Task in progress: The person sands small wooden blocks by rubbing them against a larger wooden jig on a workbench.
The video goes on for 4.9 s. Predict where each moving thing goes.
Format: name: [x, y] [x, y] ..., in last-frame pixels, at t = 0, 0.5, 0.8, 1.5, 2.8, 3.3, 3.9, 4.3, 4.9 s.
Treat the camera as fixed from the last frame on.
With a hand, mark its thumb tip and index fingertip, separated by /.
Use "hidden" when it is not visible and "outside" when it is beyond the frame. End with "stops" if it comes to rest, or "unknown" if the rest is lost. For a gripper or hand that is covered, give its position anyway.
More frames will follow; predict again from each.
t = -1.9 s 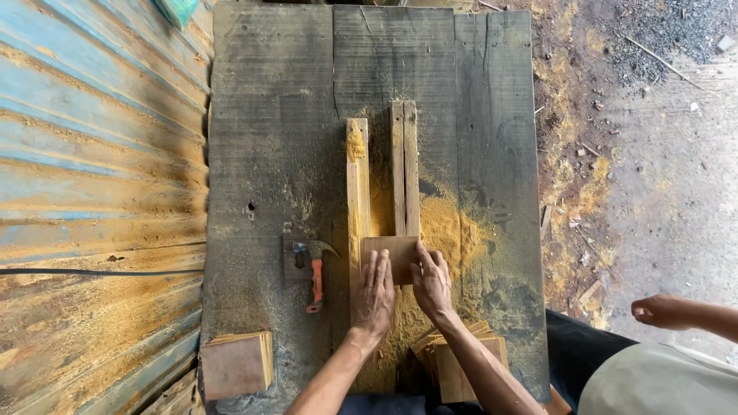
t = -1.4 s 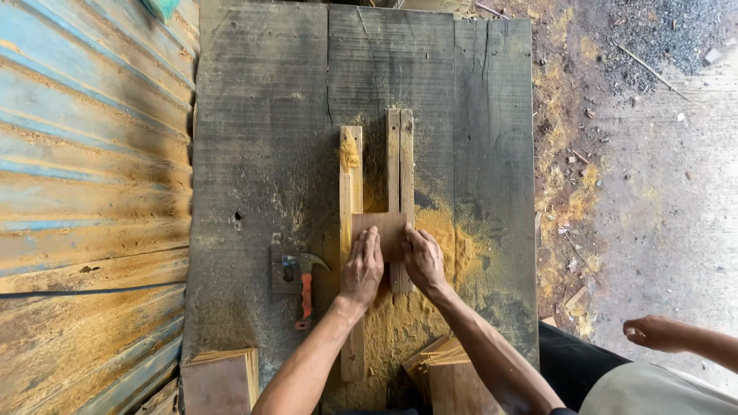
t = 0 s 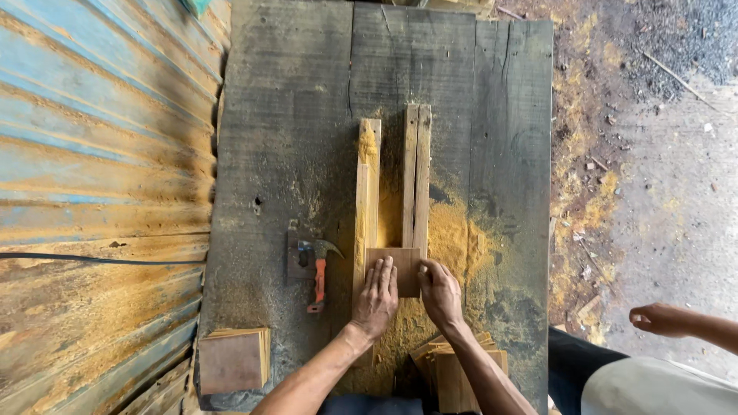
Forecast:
thin square wooden block: [392, 272] [394, 213] [395, 179] [468, 378] [460, 375] stops
thin square wooden block: [229, 364] [229, 364] [229, 364] [231, 360] [392, 242] [397, 179] [397, 271] [391, 255] [399, 186]
left hand: [386, 295]/[393, 271] [384, 240]/[393, 213] [390, 204]/[400, 183] [265, 384]/[200, 355] [382, 260]/[394, 240] [393, 202]/[401, 183] [391, 296]/[407, 268] [385, 271]/[395, 252] [402, 206]/[408, 192]
right hand: [421, 274]/[421, 265] [422, 215]/[418, 214] [422, 181]/[419, 178] [482, 363]/[479, 344] [421, 243]/[419, 233] [432, 192]/[433, 175] [423, 276]/[419, 267] [418, 257]/[418, 251] [427, 181]/[430, 172]

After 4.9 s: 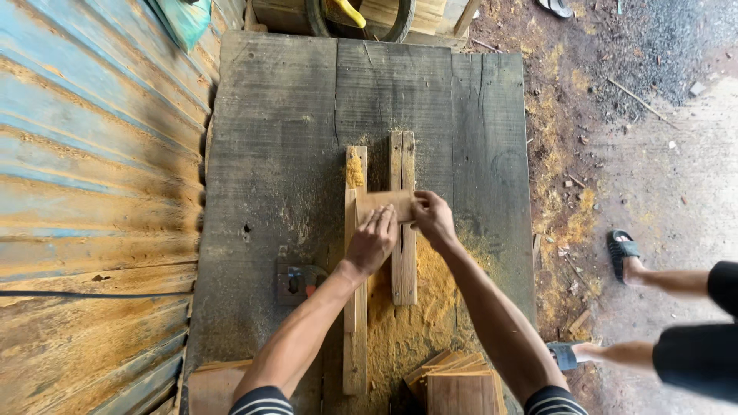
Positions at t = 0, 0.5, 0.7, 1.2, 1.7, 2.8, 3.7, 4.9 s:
thin square wooden block: [385, 209] [464, 405] [460, 407] [460, 407] [460, 407] [460, 407] [460, 407] hidden
thin square wooden block: [214, 392] [214, 392] [219, 395] [344, 321] [381, 290] [399, 263] [381, 225] [458, 403]
left hand: [388, 229]/[393, 215] [283, 385]/[233, 366] [258, 407]/[193, 392] [377, 342]/[327, 299] [369, 308]/[382, 286] [404, 280]/[402, 280] [375, 242]/[382, 225] [257, 398]/[196, 380]
right hand: [412, 204]/[415, 195] [476, 396]/[468, 367] [476, 404]/[465, 387] [395, 329]/[394, 303] [410, 292]/[410, 273] [419, 286]/[422, 281] [405, 226]/[404, 220] [449, 372]/[444, 349]

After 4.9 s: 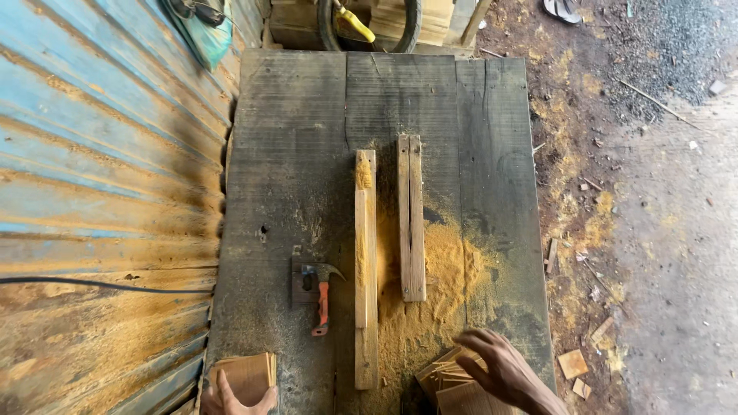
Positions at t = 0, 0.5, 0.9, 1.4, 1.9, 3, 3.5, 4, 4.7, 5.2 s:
thin square wooden block: [240, 382] [404, 280] [391, 272] [392, 192] [406, 275] [392, 204] [483, 399] stops
thin square wooden block: hidden [242, 374] [242, 374] [242, 374] [242, 374] [242, 374] [242, 374] [242, 379] [391, 278] [391, 231]
left hand: [275, 389]/[218, 369] [434, 322]/[395, 272] [375, 289]/[385, 263] [385, 213]/[387, 196] [417, 296]/[403, 271] [388, 222]/[396, 209] [319, 360]/[282, 330] [276, 394]/[216, 375] [374, 299]/[389, 277] [381, 249]/[387, 233]
right hand: [457, 359]/[452, 339] [429, 286]/[430, 264] [417, 269]/[412, 257] [421, 191]/[420, 177] [419, 277]/[426, 268] [416, 198]/[419, 190] [496, 381]/[484, 351] [467, 368]/[461, 348] [421, 281]/[417, 258] [415, 233]/[414, 229]

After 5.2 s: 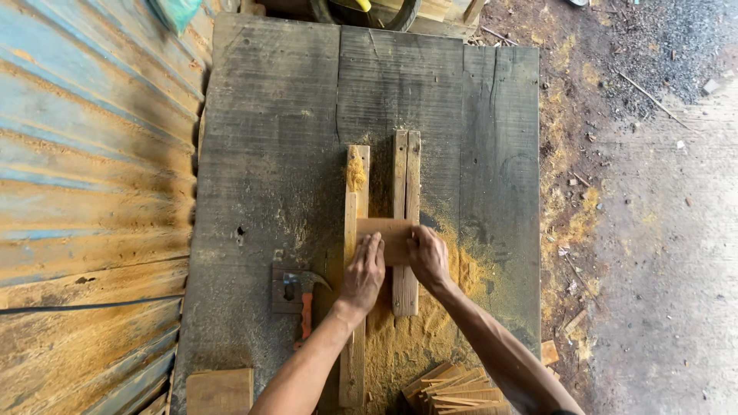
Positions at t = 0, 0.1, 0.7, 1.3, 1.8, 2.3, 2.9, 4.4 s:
thin square wooden block: [384, 241] [385, 226] [398, 268] [383, 291] [386, 204] [494, 382] outside outside
thin square wooden block: [219, 393] [219, 393] [219, 393] [219, 393] [219, 393] [219, 393] [221, 399] [387, 215]
left hand: [372, 262]/[380, 246] [374, 247]/[381, 231] [413, 287]/[407, 285] [370, 309]/[383, 289] [381, 226]/[386, 214] outside/[446, 414] [264, 414]/[190, 401] [380, 236]/[389, 217]
right hand: [410, 244]/[410, 239] [412, 225]/[410, 219] [416, 292]/[413, 281] [414, 289]/[411, 292] [416, 204]/[411, 204] [507, 368]/[501, 340] outside/[458, 387] [415, 216]/[411, 204]

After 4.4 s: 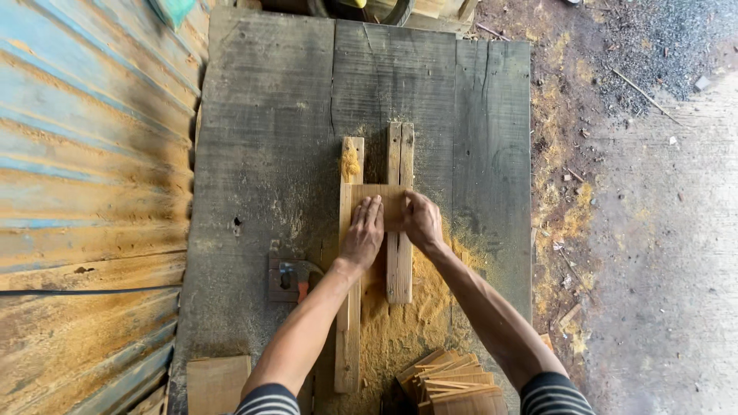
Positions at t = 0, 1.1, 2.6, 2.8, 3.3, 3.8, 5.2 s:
thin square wooden block: [378, 207] [393, 326] [381, 284] [379, 279] [379, 258] [382, 204] outside
thin square wooden block: [217, 386] [217, 386] [217, 386] [217, 386] [217, 386] [217, 386] [331, 332]
left hand: [371, 228]/[380, 208] [334, 333]/[368, 310] [378, 308]/[386, 291] [376, 306]/[381, 287] [369, 280]/[379, 260] [386, 227]/[392, 214] [298, 370]/[352, 310]
right hand: [405, 208]/[401, 196] [426, 370]/[419, 361] [408, 292]/[410, 287] [407, 290]/[407, 283] [403, 261]/[403, 258] [412, 199]/[418, 189] [399, 340]/[387, 327]

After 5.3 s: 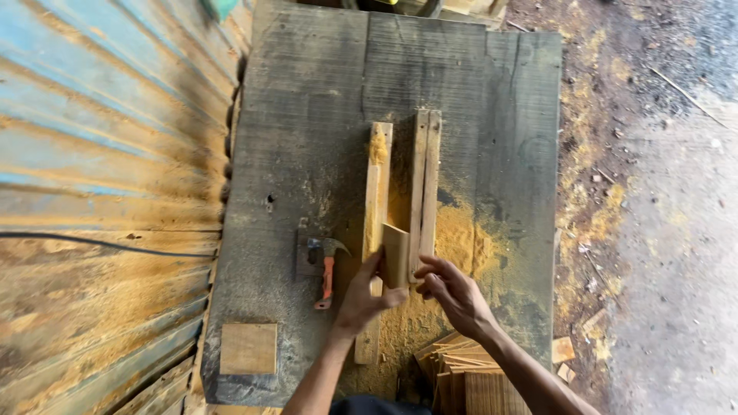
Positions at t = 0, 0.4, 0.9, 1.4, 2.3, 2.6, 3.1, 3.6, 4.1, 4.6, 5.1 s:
thin square wooden block: [394, 256] [402, 254] [404, 213] [417, 191] [402, 254] [406, 212] [444, 244] [494, 385] stops
thin square wooden block: [248, 348] [248, 348] [248, 348] [248, 348] [248, 348] [248, 348] [248, 348] [248, 342] [382, 260] [403, 255] [404, 212]
left hand: [408, 294]/[391, 246] [408, 280]/[401, 256] [395, 223]/[403, 209] [415, 209]/[412, 210] [390, 268]/[398, 247] [392, 224]/[402, 205] [445, 271]/[453, 257] [279, 362]/[218, 348] [401, 289]/[356, 250] [403, 274]/[406, 253] [394, 227]/[405, 206]
right hand: [429, 278]/[419, 258] [426, 258]/[429, 249] [426, 214]/[428, 211] [418, 231]/[419, 208] [426, 252]/[426, 247] [427, 206]/[428, 204] [460, 222]/[456, 208] [503, 373]/[500, 354] [416, 275]/[414, 259] [429, 258]/[430, 253] [427, 209]/[428, 207]

